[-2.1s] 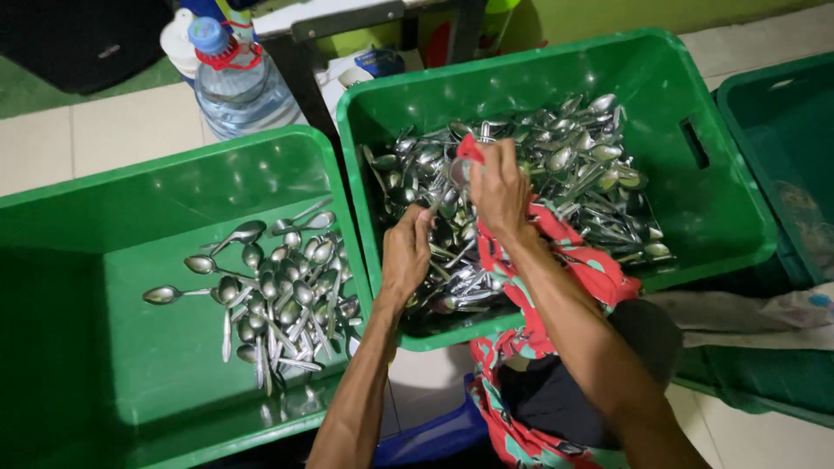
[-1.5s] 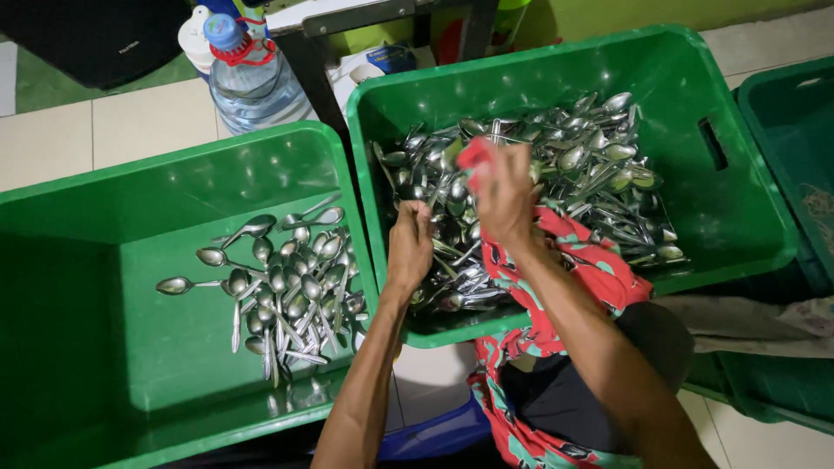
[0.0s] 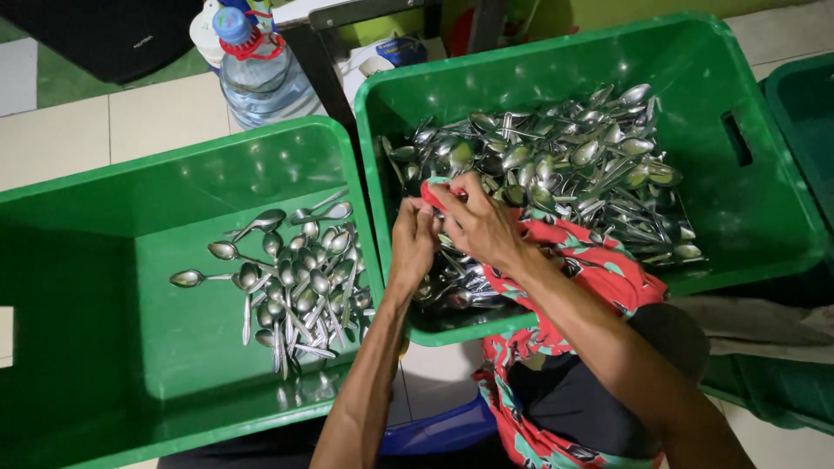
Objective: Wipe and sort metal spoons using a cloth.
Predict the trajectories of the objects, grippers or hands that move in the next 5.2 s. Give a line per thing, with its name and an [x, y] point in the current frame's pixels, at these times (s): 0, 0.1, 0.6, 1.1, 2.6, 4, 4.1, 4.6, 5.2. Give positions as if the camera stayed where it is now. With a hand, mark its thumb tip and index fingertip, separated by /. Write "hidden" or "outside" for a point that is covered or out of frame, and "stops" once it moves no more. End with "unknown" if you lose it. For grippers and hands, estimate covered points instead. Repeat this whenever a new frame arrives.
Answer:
red and green patterned cloth: [573, 276] [576, 277] [577, 274] [567, 275] [573, 276] [553, 274] [551, 273] [566, 273] [548, 274]
first small bunch of metal spoons: [437, 215] [439, 217] [443, 214] [449, 202] [449, 189] [418, 174] [412, 184] [460, 186] [478, 193]
left hand: [427, 209]/[436, 211] [430, 209]/[440, 213] [438, 213]/[450, 221] [438, 214]/[451, 224] [434, 210]/[442, 232] [452, 198]/[451, 175] [433, 197]/[446, 176] [454, 211]/[459, 216] [467, 214]/[468, 225]
right hand: [447, 209]/[430, 191] [451, 208]/[436, 191] [454, 207]/[440, 194] [473, 178]/[460, 165] [500, 176]/[485, 139] [459, 173]/[460, 198] [450, 190]/[457, 216] [460, 191]/[445, 172] [505, 170]/[494, 175]

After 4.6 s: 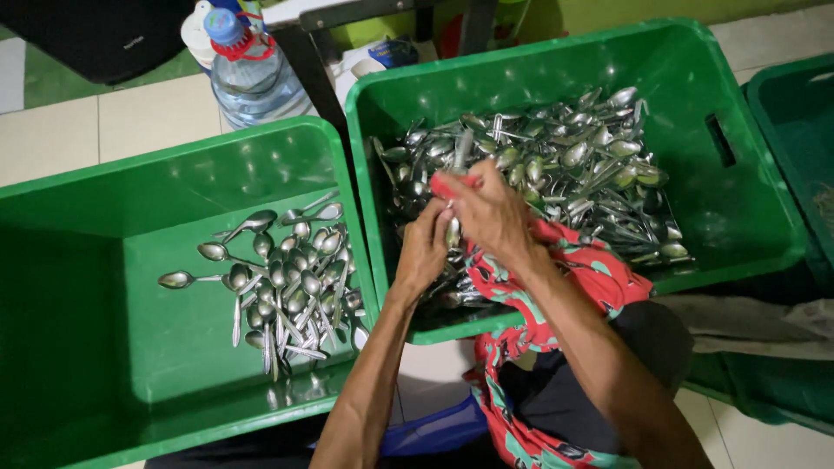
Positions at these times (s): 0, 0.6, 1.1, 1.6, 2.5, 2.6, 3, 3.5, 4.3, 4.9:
red and green patterned cloth: [560, 276] [544, 277] [561, 276] [557, 305] [556, 296] [552, 298] [552, 296] [563, 276] [565, 259] [561, 256]
first small bunch of metal spoons: [456, 189] [478, 195] [450, 208] [451, 214] [462, 204] [459, 216] [453, 210] [266, 232] [272, 270] [272, 270]
left hand: [450, 214]/[455, 219] [463, 217]/[464, 228] [444, 224]/[445, 200] [448, 210]/[451, 218] [451, 215]/[468, 235] [456, 219]/[468, 241] [459, 224]/[467, 225] [259, 266]/[260, 243] [412, 212]/[404, 212] [404, 190]/[400, 185]
right hand: [455, 194]/[441, 175] [501, 173]/[490, 179] [514, 155]/[505, 144] [473, 222]/[482, 211] [466, 209]/[466, 200] [464, 204]/[467, 201] [464, 199]/[467, 198] [584, 140]/[586, 131] [606, 130]/[627, 111] [589, 134]/[584, 126]

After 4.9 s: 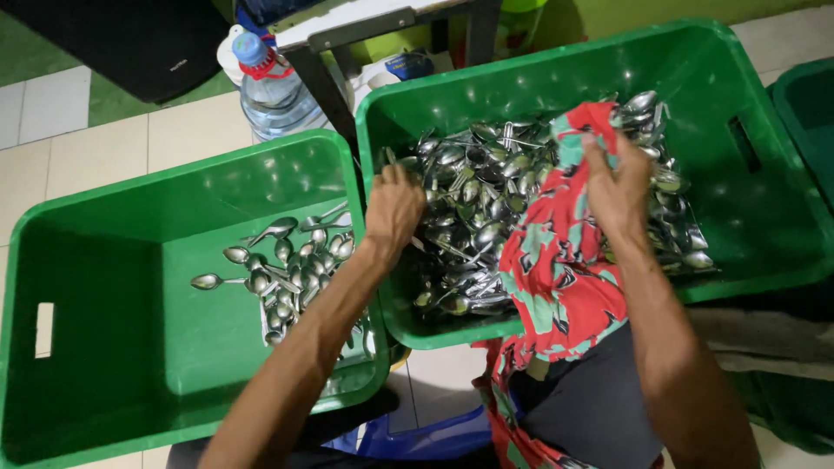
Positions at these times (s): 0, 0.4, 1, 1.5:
red and green patterned cloth: [560, 267] [549, 286] [546, 290] [542, 290]
second small bunch of metal spoons: [397, 182] [453, 201] [456, 224] [471, 237]
left hand: [408, 200]/[405, 196] [435, 219]/[436, 231] [439, 240]/[442, 249] [449, 242]/[444, 257]
right hand: [586, 145]/[582, 136] [520, 186]/[518, 167] [492, 195]/[490, 189] [495, 196]/[502, 188]

